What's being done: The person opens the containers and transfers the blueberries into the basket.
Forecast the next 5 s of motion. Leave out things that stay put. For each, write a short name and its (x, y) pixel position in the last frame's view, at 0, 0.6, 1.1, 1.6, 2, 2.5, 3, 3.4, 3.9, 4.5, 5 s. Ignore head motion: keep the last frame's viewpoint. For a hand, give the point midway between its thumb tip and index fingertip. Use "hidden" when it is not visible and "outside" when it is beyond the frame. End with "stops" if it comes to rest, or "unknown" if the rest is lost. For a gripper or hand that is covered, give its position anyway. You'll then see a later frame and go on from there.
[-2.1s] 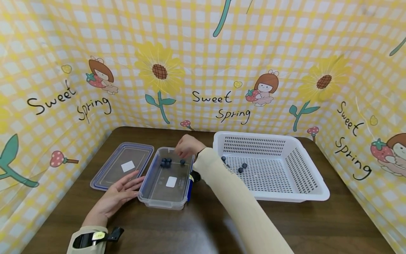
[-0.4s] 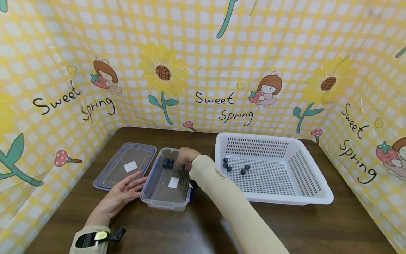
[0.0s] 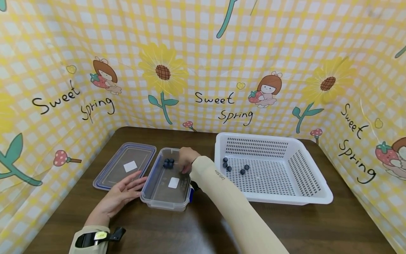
dark blueberry: (181, 167) (177, 168) (182, 162) (202, 149) (222, 151) (237, 160) (236, 164) stops
right hand: (176, 168) (170, 165) (176, 158) (195, 146) (215, 148) (229, 157) (226, 151) (213, 136) (181, 141) (164, 160) (162, 161)

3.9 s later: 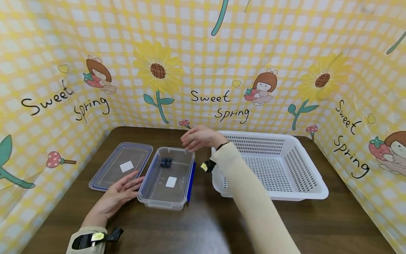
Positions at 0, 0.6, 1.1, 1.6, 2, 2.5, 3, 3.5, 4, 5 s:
dark blueberry: (167, 165) (167, 165) (167, 166) (164, 169) (162, 170) (161, 170) (162, 170) (162, 162) (167, 150) (201, 137)
right hand: (177, 140) (160, 159) (159, 160) (156, 166) (154, 167) (155, 168) (156, 167) (156, 161) (162, 149) (196, 136)

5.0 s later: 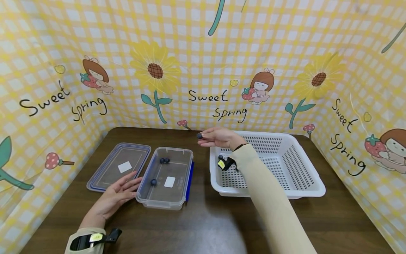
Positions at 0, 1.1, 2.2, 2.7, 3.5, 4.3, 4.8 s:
dark blueberry: (199, 136) (225, 156) stops
right hand: (194, 135) (231, 150) (183, 139) (161, 159) (148, 179) (149, 181) (152, 174)

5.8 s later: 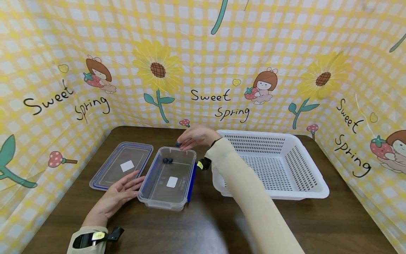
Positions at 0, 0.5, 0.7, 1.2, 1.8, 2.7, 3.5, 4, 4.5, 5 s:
dark blueberry: (178, 145) (200, 135) (211, 134) (232, 140) (242, 155) stops
right hand: (172, 142) (195, 132) (205, 131) (226, 138) (231, 152) (207, 131) (169, 148) (162, 155) (161, 159) (160, 161)

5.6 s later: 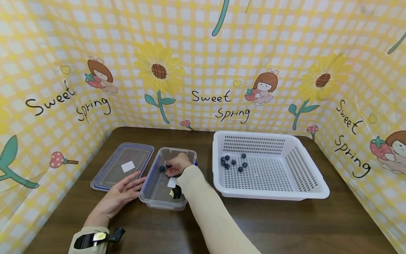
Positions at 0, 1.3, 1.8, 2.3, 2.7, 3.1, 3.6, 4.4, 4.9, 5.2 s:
dark blueberry: (167, 167) (179, 142) (199, 138) (223, 144) (235, 160) (230, 180) stops
right hand: (161, 163) (171, 144) (190, 136) (216, 143) (228, 158) (228, 159) (220, 147) (181, 145) (163, 158) (159, 161)

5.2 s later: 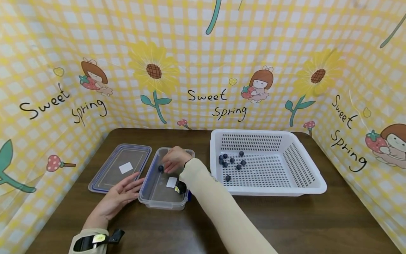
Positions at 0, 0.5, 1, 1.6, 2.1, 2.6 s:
dark blueberry: (160, 168) (160, 170) (160, 170) (160, 164) (165, 151) hidden
right hand: (156, 162) (154, 168) (154, 170) (153, 165) (160, 149) unknown

